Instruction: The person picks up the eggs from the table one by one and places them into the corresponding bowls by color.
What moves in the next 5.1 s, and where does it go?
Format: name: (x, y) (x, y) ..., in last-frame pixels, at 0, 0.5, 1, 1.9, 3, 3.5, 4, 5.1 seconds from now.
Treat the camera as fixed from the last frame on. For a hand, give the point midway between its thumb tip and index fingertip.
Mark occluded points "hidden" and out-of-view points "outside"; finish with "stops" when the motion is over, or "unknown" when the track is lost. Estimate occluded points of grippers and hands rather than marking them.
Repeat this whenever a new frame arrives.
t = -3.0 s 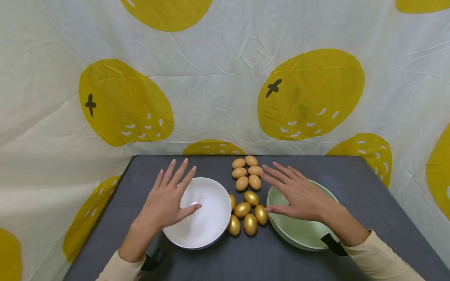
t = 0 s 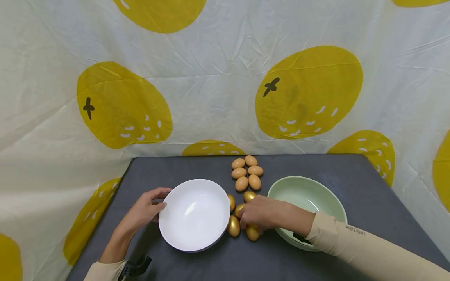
golden egg: (253, 232) (254, 231) (255, 230) (254, 223) (237, 207) (227, 204) (218, 204) (210, 213)
right hand: (261, 232) (262, 234) (264, 233) (261, 228) (241, 211) (231, 209) (222, 209) (214, 217)

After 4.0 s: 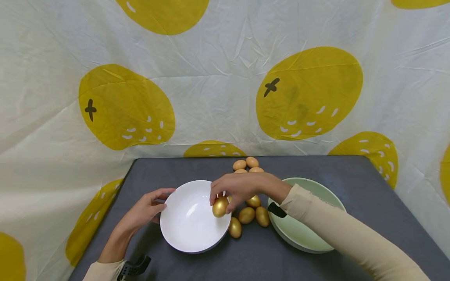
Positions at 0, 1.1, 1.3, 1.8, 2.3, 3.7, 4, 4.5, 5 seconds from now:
golden egg: (220, 207) (212, 216) (211, 216) (211, 218) (210, 218) (192, 233) stops
right hand: (224, 211) (215, 218) (216, 219) (216, 221) (215, 219) (235, 213) (242, 215) (248, 216) (251, 217)

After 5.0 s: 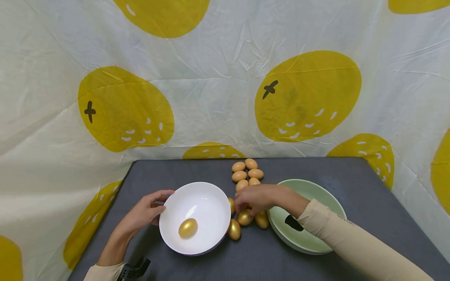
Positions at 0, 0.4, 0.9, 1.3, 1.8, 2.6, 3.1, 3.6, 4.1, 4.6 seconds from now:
golden egg: (245, 217) (245, 217) (244, 217) (245, 218) (244, 216) (243, 214) (244, 212) (244, 209) (243, 205) (236, 200)
right hand: (250, 218) (250, 219) (249, 219) (248, 220) (249, 219) (249, 219) (250, 217) (248, 214) (247, 209) (239, 204)

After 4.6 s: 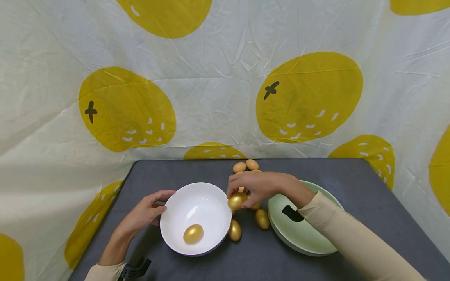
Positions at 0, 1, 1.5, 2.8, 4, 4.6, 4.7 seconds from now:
golden egg: (237, 201) (222, 207) (218, 209) (215, 218) (208, 229) stops
right hand: (240, 205) (223, 209) (220, 211) (218, 220) (226, 208) (239, 204) (242, 203)

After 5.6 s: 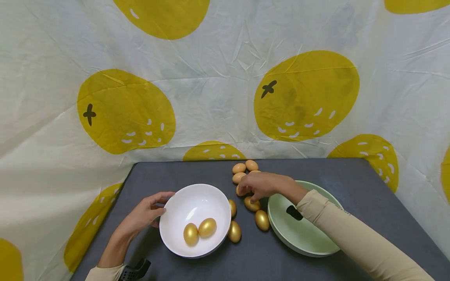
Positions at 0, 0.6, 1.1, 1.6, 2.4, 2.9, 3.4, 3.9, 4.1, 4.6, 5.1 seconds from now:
golden egg: (252, 204) (253, 203) (254, 202) (252, 202) (251, 204) (251, 203) (250, 201) (249, 197) (248, 196) (245, 195) (239, 194)
right hand: (249, 201) (256, 201) (256, 201) (259, 202) (254, 208) (254, 205) (253, 205) (251, 200) (251, 199) (248, 198) (242, 198)

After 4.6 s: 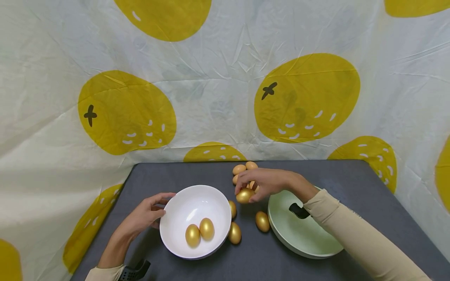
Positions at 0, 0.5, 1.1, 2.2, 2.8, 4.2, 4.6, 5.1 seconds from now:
golden egg: (245, 196) (240, 196) (233, 196) (221, 210) (219, 218) (205, 214) stops
right hand: (248, 200) (243, 200) (235, 201) (222, 214) (221, 222) (230, 208) (235, 203) (241, 201)

